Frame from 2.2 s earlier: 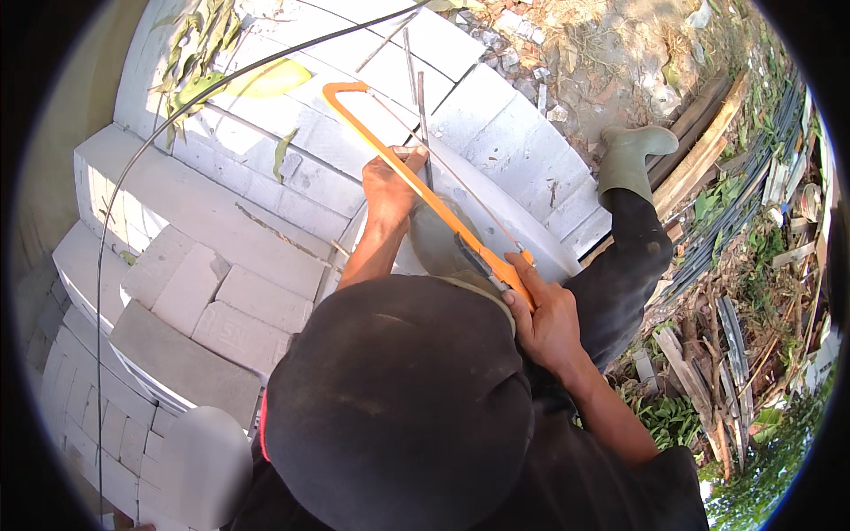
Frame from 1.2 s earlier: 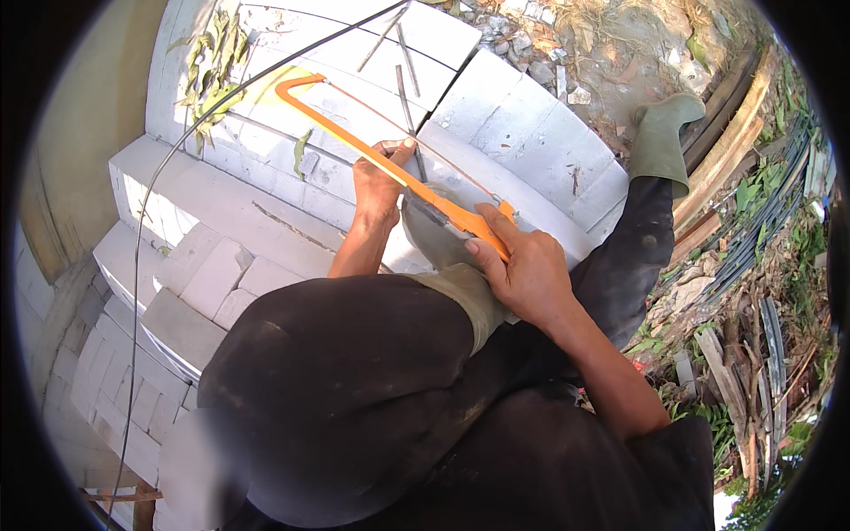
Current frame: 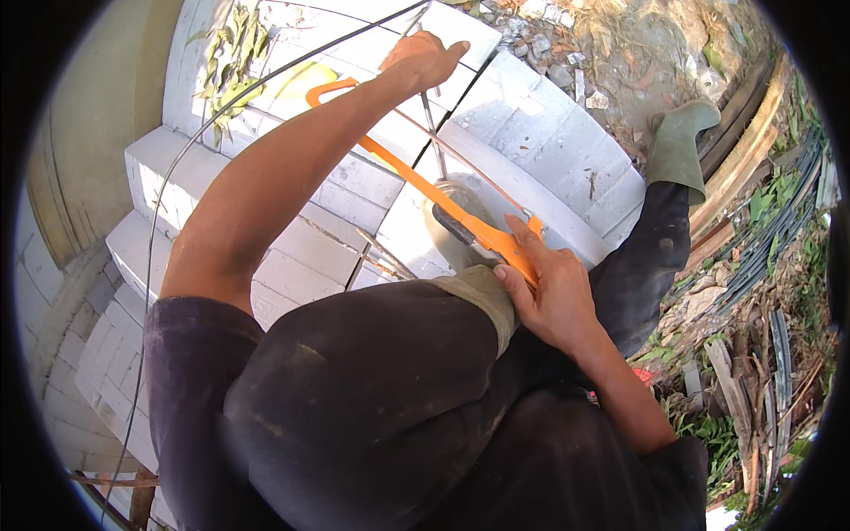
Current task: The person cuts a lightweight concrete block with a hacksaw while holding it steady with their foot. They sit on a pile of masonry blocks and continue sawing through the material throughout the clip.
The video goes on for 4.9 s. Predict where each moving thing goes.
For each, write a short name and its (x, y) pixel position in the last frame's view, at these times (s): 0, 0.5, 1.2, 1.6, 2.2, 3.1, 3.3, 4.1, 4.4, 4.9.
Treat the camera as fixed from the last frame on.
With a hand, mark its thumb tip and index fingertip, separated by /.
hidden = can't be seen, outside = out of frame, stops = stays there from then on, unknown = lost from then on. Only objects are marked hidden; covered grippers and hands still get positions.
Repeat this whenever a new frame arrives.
orange hacksaw: (430, 192) (446, 207) (451, 205) (462, 215) (438, 198) (460, 220) (432, 195) (429, 191) (449, 201) (437, 192)
left hand: (468, 47)/(440, 61) (492, 67)/(451, 85) (487, 67)/(448, 82) (483, 66)/(442, 82) (485, 69)/(444, 88) (482, 66)/(440, 87) (482, 65)/(441, 86) (481, 66)/(444, 88) (475, 62)/(437, 83) (475, 64)/(438, 82)
right hand: (504, 267)/(516, 223) (519, 293)/(528, 245) (523, 291)/(533, 244) (541, 302)/(548, 257) (524, 283)/(530, 237) (541, 295)/(548, 251) (517, 271)/(521, 225) (512, 262)/(515, 217) (535, 268)/(532, 222) (532, 267)/(529, 222)

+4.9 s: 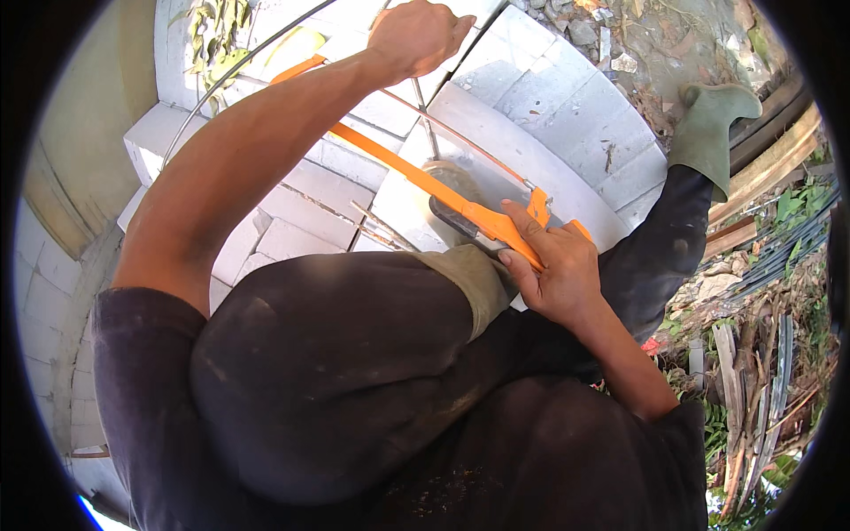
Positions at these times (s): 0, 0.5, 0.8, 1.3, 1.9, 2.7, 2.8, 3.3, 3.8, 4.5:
orange hacksaw: (420, 178) (436, 189) (433, 187) (449, 204) (446, 185) (453, 206) (460, 217) (456, 202) (469, 218) (414, 165)
right hand: (519, 262)/(520, 213) (529, 273)/(536, 221) (523, 278)/(532, 224) (543, 294)/(551, 238) (537, 279)/(546, 223) (543, 309)/(554, 256) (553, 322)/(565, 269) (541, 301)/(551, 248) (556, 318)/(570, 267) (516, 259)/(522, 206)

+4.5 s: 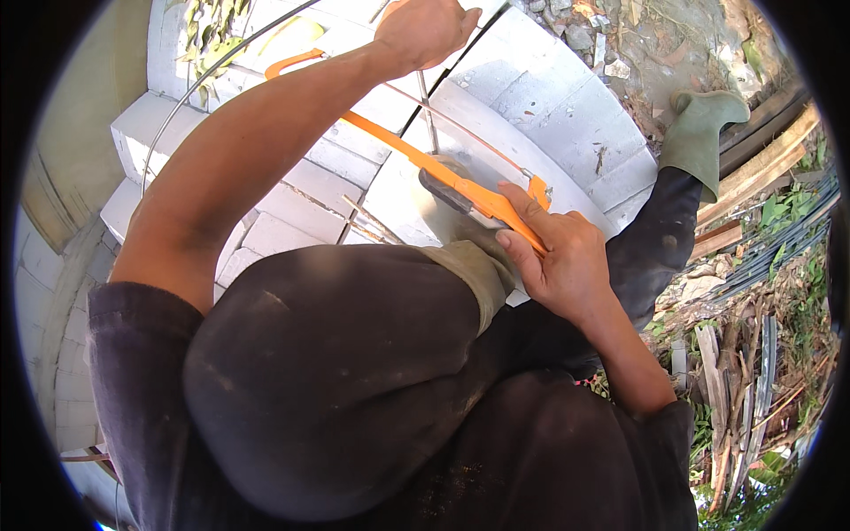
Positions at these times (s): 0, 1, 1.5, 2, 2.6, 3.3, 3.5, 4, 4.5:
orange hacksaw: (416, 157) (441, 170) (446, 139) (634, 42) (605, 141) (566, 184) (489, 172) (442, 161) (436, 166)
left hand: (476, 15)/(438, 34) (477, 17)/(440, 35) outside (437, 40)/(448, 51) (471, 48)/(469, 50) outside unknown
right hand: (517, 255)/(523, 203) (523, 253)/(529, 197) (522, 251)/(533, 199) (635, 283)/(627, 220) (597, 306)/(629, 248) (577, 344)/(605, 294) (550, 313)/(570, 260) (516, 267)/(524, 206) (521, 269)/(523, 209)

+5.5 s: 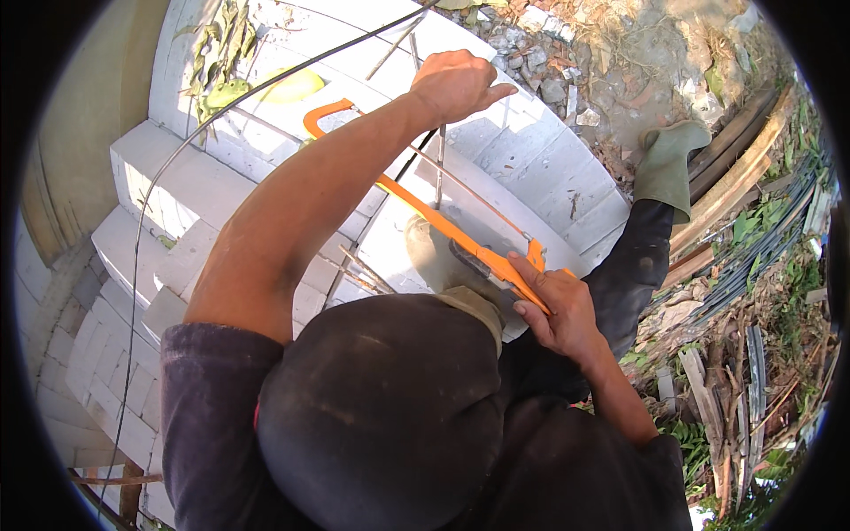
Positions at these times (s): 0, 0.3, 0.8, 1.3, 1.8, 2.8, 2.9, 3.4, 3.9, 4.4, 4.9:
orange hacksaw: (432, 215) (433, 214) (432, 211) (434, 209) (455, 194) (443, 194) (441, 192) (435, 207) (421, 216) (429, 243) (436, 237)
left hand: (513, 92)/(476, 90) (513, 91)/(474, 91) (509, 94)/(474, 95) (508, 96)/(470, 94) outside (310, 100)/(328, 105) (344, 57)/(352, 65) (527, 107)/(501, 83) (512, 128)/(472, 115) (502, 130)/(461, 122) (499, 123)/(454, 117)
right hand: (515, 306)/(516, 254) (514, 304)/(516, 254) (514, 300)/(517, 250) (521, 293)/(521, 248) (522, 286)/(519, 245) (516, 287)/(516, 245) (517, 287)/(518, 244) (498, 299)/(507, 254) (488, 314)/(498, 263) (500, 346)/(513, 291) (506, 337)/(515, 283)

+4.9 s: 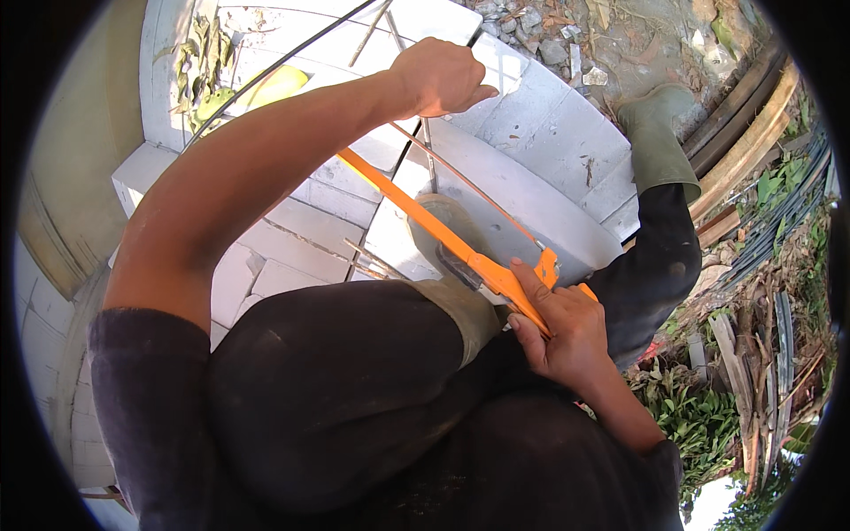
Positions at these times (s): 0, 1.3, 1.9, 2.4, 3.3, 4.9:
orange hacksaw: (433, 226) (447, 247) (457, 266) (436, 232) (431, 222) (435, 204)
left hand: (491, 92)/(442, 93) (497, 85)/(449, 89) (497, 84)/(450, 89) (498, 83)/(450, 88) (497, 79)/(455, 80) (504, 74)/(459, 77)
right hand: (517, 326)/(523, 268) (544, 348)/(549, 293) (538, 359)/(549, 304) (511, 321)/(517, 263) (514, 317)/(519, 263) (505, 306)/(514, 261)

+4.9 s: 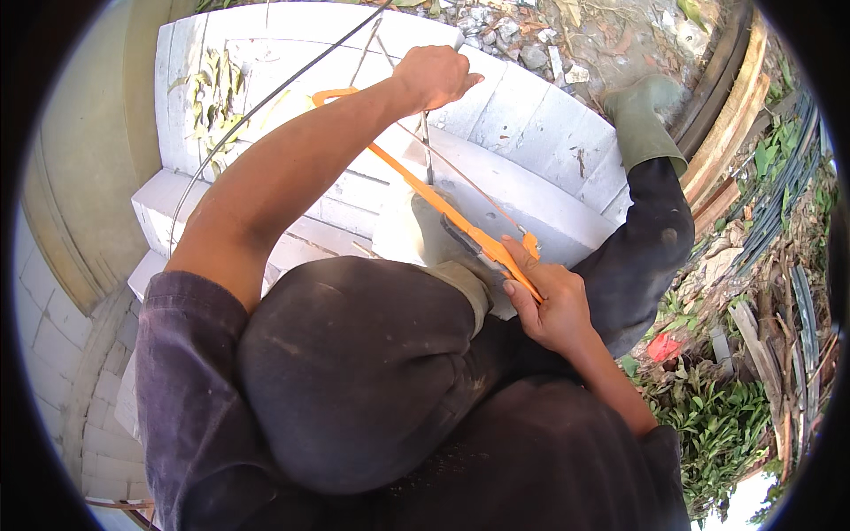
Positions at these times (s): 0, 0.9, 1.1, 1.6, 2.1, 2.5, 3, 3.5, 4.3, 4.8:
orange hacksaw: (428, 194) (419, 196) (432, 217) (409, 197) (395, 181) (394, 180) (414, 196) (450, 249) (447, 227) (454, 236)
right hand: (502, 285)/(506, 240) (495, 283)/(497, 236) (503, 294)/(504, 247) (492, 279)/(491, 228) (473, 267)/(473, 217) (479, 264)/(478, 215) (490, 284)/(493, 234) (520, 330)/(525, 280) (515, 330)/(522, 271) (517, 336)/(528, 283)

